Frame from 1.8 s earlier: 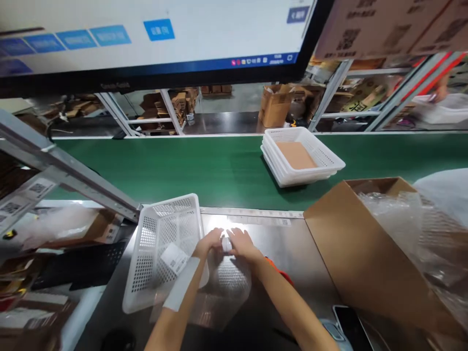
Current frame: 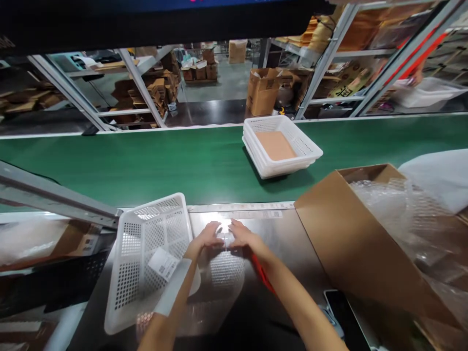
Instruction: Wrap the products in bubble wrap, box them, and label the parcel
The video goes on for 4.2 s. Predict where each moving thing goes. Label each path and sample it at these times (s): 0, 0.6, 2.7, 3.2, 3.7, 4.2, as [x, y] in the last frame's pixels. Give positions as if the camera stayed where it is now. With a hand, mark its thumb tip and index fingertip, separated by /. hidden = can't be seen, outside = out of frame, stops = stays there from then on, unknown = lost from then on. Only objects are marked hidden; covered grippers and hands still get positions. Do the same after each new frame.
clear bubble wrap: [222, 275] [223, 274] [200, 322] [207, 315] [203, 345] outside
left hand: [221, 245]/[221, 228] [220, 253]/[221, 236] outside/[217, 350] outside/[199, 336] outside/[200, 344] outside

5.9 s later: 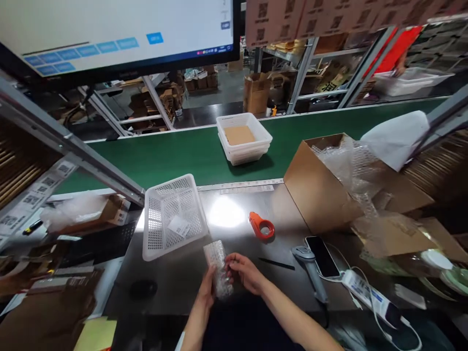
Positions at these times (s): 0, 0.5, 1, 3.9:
clear bubble wrap: [219, 268] [231, 248] [222, 237] [226, 252]
left hand: [217, 262]/[224, 266] [227, 242]/[230, 239] [222, 234]/[217, 229] [215, 239]/[227, 244]
right hand: [228, 265]/[224, 265] [254, 238]/[255, 228] [241, 241]/[234, 247] [229, 243]/[240, 243]

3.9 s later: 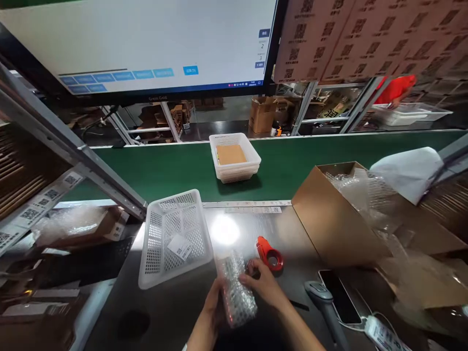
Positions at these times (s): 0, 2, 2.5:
clear bubble wrap: [235, 289] [234, 319] [225, 286]
orange tape dispenser: [269, 255] [287, 317] [268, 248]
left hand: [225, 272]/[235, 277] [227, 319]/[238, 291] [212, 277]/[225, 262]
right hand: [238, 277]/[250, 277] [301, 348]/[310, 341] [264, 248]/[269, 252]

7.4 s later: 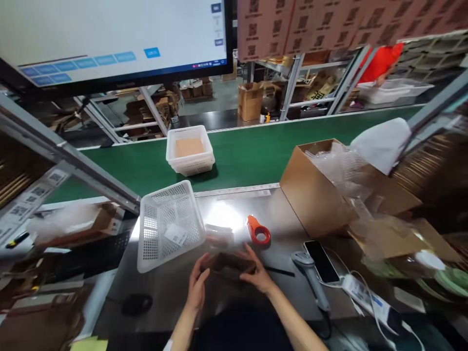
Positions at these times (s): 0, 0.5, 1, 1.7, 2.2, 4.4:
small cardboard box: [229, 265] [232, 281] [235, 296] [236, 293] stops
left hand: [210, 269]/[210, 255] [213, 286]/[217, 274] unknown
right hand: [239, 283]/[240, 244] [244, 265]/[239, 248] [236, 301]/[238, 261] [250, 285]/[244, 270] [252, 303]/[248, 283] unknown

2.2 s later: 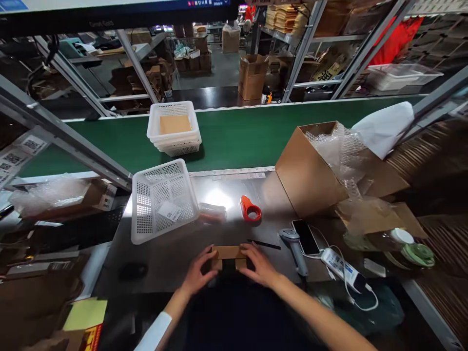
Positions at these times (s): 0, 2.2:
left hand: [217, 269]/[217, 253] [203, 255]/[208, 263]

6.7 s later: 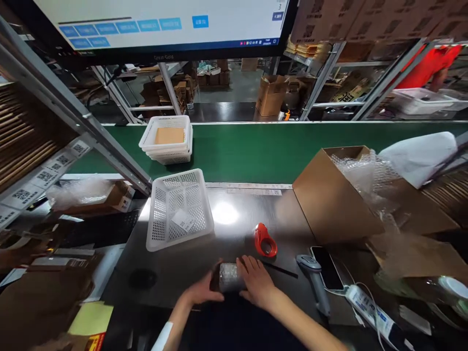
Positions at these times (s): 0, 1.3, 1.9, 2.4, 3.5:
small cardboard box: [227, 279] [238, 277] [237, 275] [237, 277] [241, 274]
left hand: [227, 296]/[225, 260] [236, 283]/[230, 269] [233, 288]/[242, 283] [234, 278]/[229, 260] [228, 269]/[229, 267]
right hand: [243, 295]/[234, 260] [250, 297]/[244, 272] [248, 298]/[240, 293] [242, 286]/[243, 260] [256, 251]/[262, 246]

